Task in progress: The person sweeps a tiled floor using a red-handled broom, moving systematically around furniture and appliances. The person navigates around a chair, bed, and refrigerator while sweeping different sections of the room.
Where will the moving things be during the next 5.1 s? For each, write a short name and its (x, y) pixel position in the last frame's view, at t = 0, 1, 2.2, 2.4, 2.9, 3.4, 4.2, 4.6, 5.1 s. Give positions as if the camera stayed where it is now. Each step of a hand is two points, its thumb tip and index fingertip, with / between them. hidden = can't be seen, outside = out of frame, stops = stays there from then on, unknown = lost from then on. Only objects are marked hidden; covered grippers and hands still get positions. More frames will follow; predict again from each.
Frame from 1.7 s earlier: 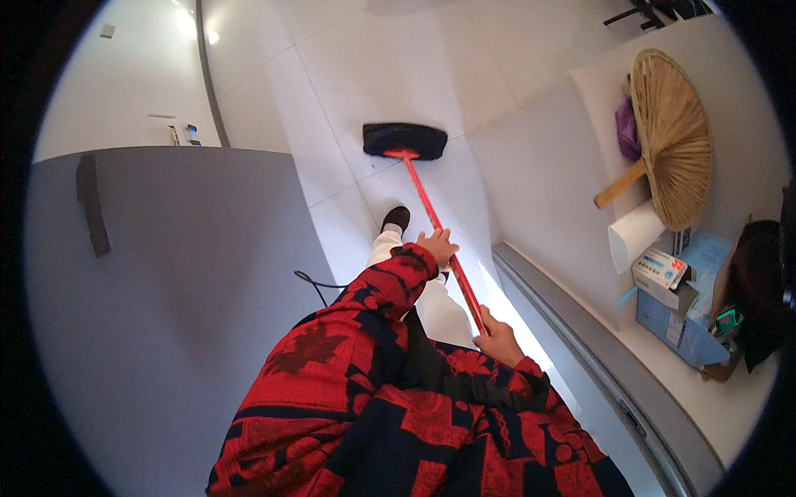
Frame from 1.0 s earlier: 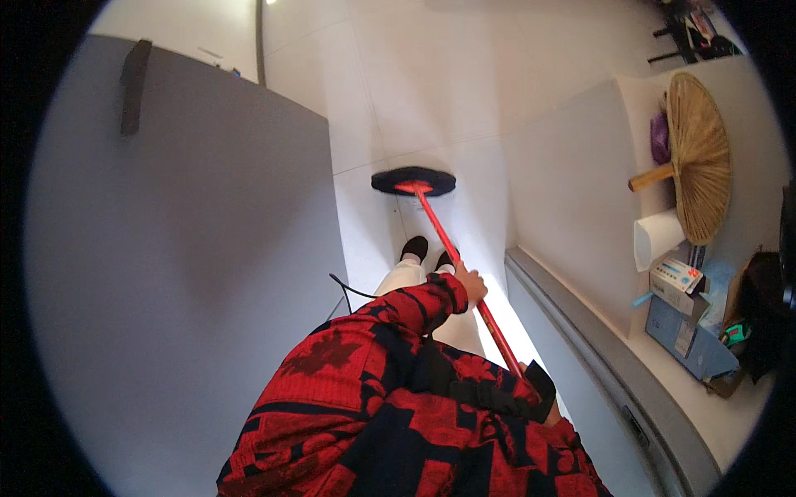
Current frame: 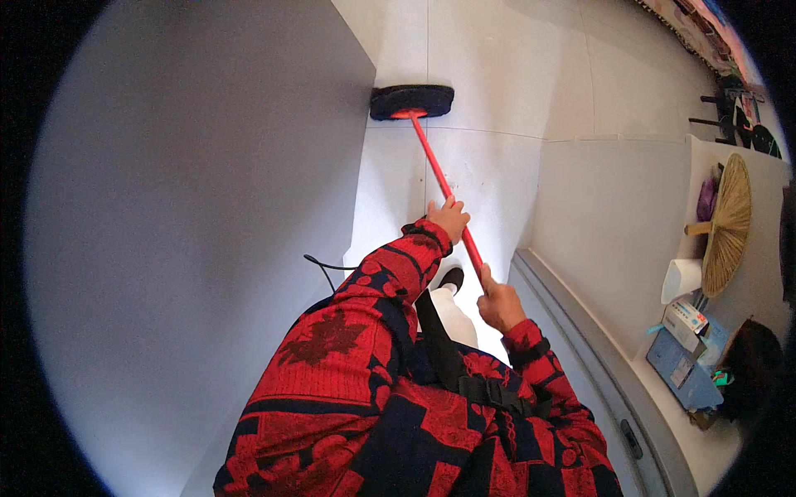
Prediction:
red-handled broom with black head: (437, 168) (455, 271) (450, 183) (447, 204) (435, 268) (442, 254) (512, 202) (464, 262) (525, 159)
left hand: (458, 232)/(461, 223) (481, 319)/(481, 313) (468, 267)/(474, 253) (456, 280)/(467, 265) (443, 323)/(455, 311) (446, 320)/(451, 312) (492, 276)/(503, 266) (448, 337)/(455, 325) (515, 239)/(520, 234)
right hand: (485, 296)/(485, 262) (514, 400)/(517, 379) (481, 307)/(485, 278) (479, 335)/(483, 304) (482, 390)/(487, 362) (472, 408)/(477, 399) (497, 316)/(506, 295) (468, 414)/(481, 394) (519, 285)/(532, 263)

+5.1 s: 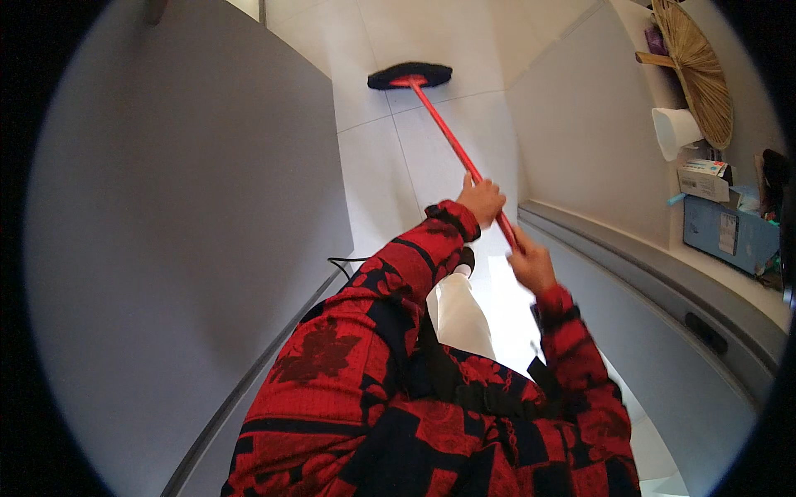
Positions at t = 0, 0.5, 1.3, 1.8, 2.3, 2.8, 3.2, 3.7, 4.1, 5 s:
red-handled broom with black head: (449, 135) (434, 118) (463, 275) (483, 160) (496, 124) (506, 207) (486, 280) (448, 334) (459, 262) (455, 185)
left hand: (490, 212)/(493, 204) (467, 203)/(475, 183) (481, 330)/(480, 327) (486, 235)/(495, 219) (365, 283)/(357, 280) (410, 268)/(402, 264) (466, 341)/(478, 326) (450, 387)/(458, 382) (466, 338)/(476, 327) (382, 335)/(379, 327)
right hand: (511, 254)/(513, 226) (480, 217)/(477, 197) (505, 405)/(513, 387) (506, 268)/(513, 244) (514, 197)/(520, 197) (516, 314)/(524, 310) (484, 383)/(494, 372) (465, 451)/(473, 437) (482, 386)/(489, 375) (476, 275)/(481, 253)

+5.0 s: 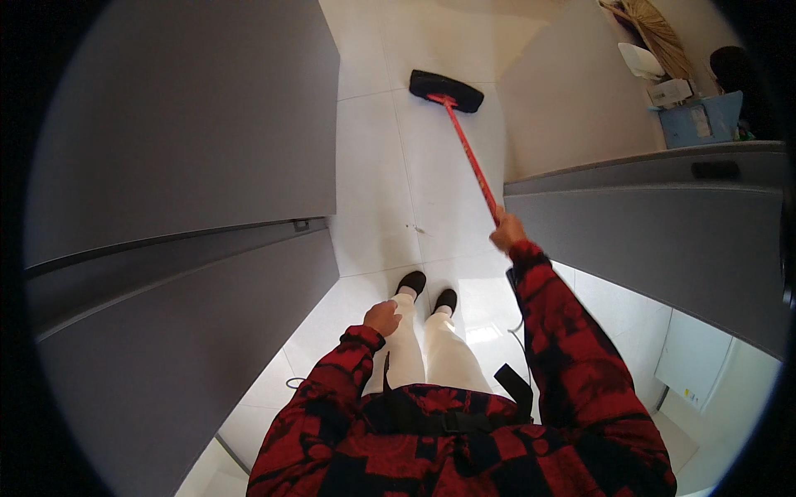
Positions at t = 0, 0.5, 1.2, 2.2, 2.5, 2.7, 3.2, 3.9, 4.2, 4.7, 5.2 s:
red-handled broom with black head: (465, 142) (460, 254) (457, 110) (409, 145) (418, 239) (417, 279) (429, 304) (435, 265) (423, 327) (431, 409) (424, 365)
left hand: (398, 316)/(393, 310) (482, 329)/(495, 317) (456, 239)/(457, 218) (424, 279)/(418, 268) (457, 315)/(461, 288) (456, 353)/(467, 332) (468, 377)/(471, 371) (441, 354)/(451, 341) (434, 387)/(438, 378) (426, 464)/(433, 453) (428, 413)/(433, 407)
right hand: (497, 230)/(497, 208) (517, 387)/(517, 357) (514, 214)/(515, 190) (456, 240)/(450, 207) (493, 351)/(486, 316) (498, 391)/(488, 359) (501, 443)/(507, 418) (450, 384)/(457, 356) (440, 440)/(448, 416) outside/(441, 488) (435, 465)/(443, 449)

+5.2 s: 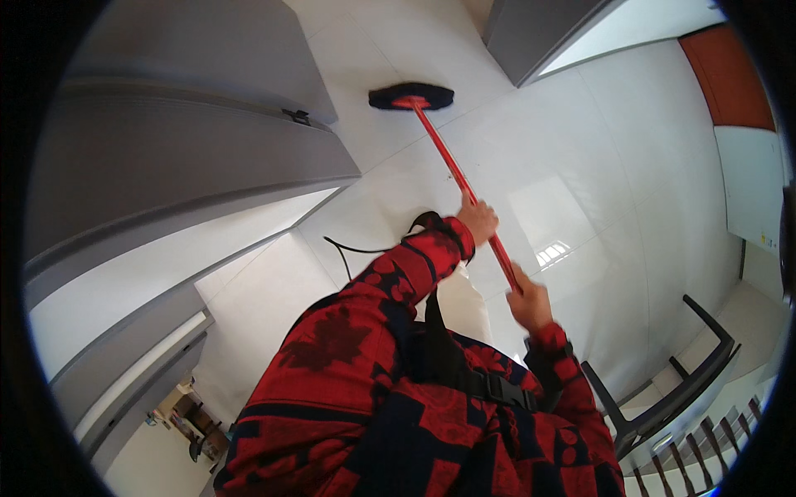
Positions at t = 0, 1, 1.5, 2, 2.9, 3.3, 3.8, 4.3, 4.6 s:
red-handled broom with black head: (446, 155) (457, 204) (518, 228) (507, 153) (471, 99) (504, 149) (532, 247) (562, 170) (553, 182)
left hand: (483, 232)/(486, 224) (495, 269)/(497, 252) (542, 325)/(542, 305) (518, 240)/(518, 239) (467, 167)/(472, 153) (486, 214)/(491, 206) (486, 322)/(494, 312) (529, 230)/(535, 225) (515, 239)/(522, 230)
right hand: (513, 291)/(514, 260) (537, 323)/(532, 293) (571, 384)/(578, 357) (541, 320)/(535, 300) (486, 195)/(482, 193) (501, 265)/(500, 251) (490, 374)/(495, 358) (540, 273)/(539, 265) (524, 285)/(523, 283)

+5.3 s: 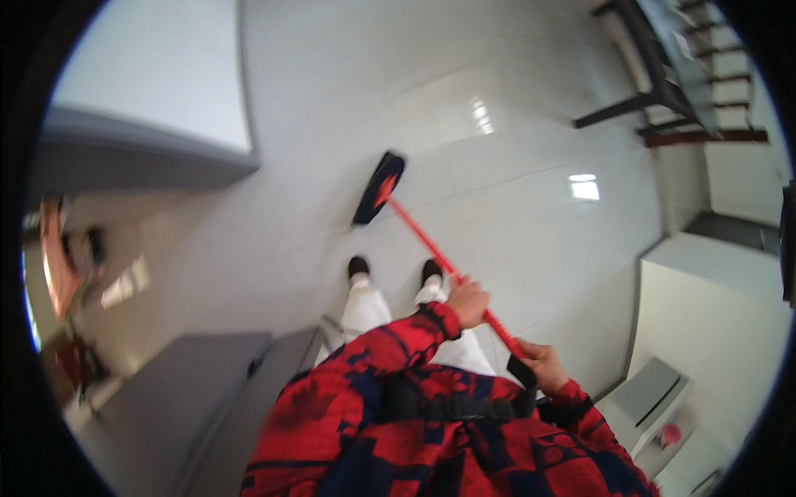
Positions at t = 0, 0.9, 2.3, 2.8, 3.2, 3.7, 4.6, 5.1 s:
red-handled broom with black head: (420, 234) (318, 288) (359, 198) (259, 229) (308, 174) (501, 146) (308, 90) (297, 101)
left hand: (483, 316)/(477, 304) (366, 295)/(363, 292) (431, 240)/(428, 239) (309, 244)/(306, 241) (359, 205)/(357, 206) (532, 210)/(531, 207) (370, 125)/(371, 124) (343, 135)/(342, 138)
right hand: (517, 357)/(511, 339) (414, 306)/(409, 306) (512, 271)/(497, 256) (341, 226)/(340, 229) (408, 202)/(405, 203) (601, 229)/(592, 220) (435, 89)/(425, 89) (389, 96)/(379, 99)

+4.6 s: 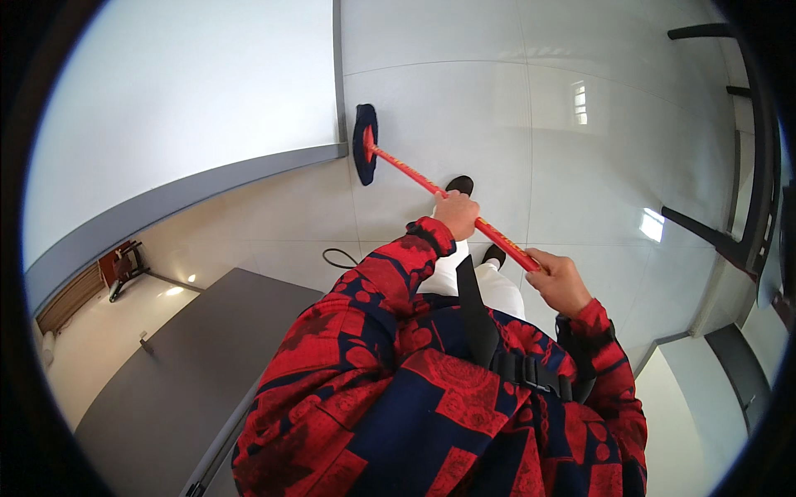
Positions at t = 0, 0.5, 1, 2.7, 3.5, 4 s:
red-handled broom with black head: (413, 175) (399, 167) (555, 174) (400, 80) (635, 76) outside
left hand: (468, 220)/(469, 217) (439, 203)/(437, 205) (566, 241)/(566, 238) (459, 125)/(448, 114) (652, 169)/(651, 167) (619, 75)/(619, 71)
right hand: (533, 276)/(527, 262) (493, 240)/(484, 229) (615, 309)/(616, 293) (507, 105)/(499, 100) (705, 212)/(699, 199) (694, 128)/(686, 106)

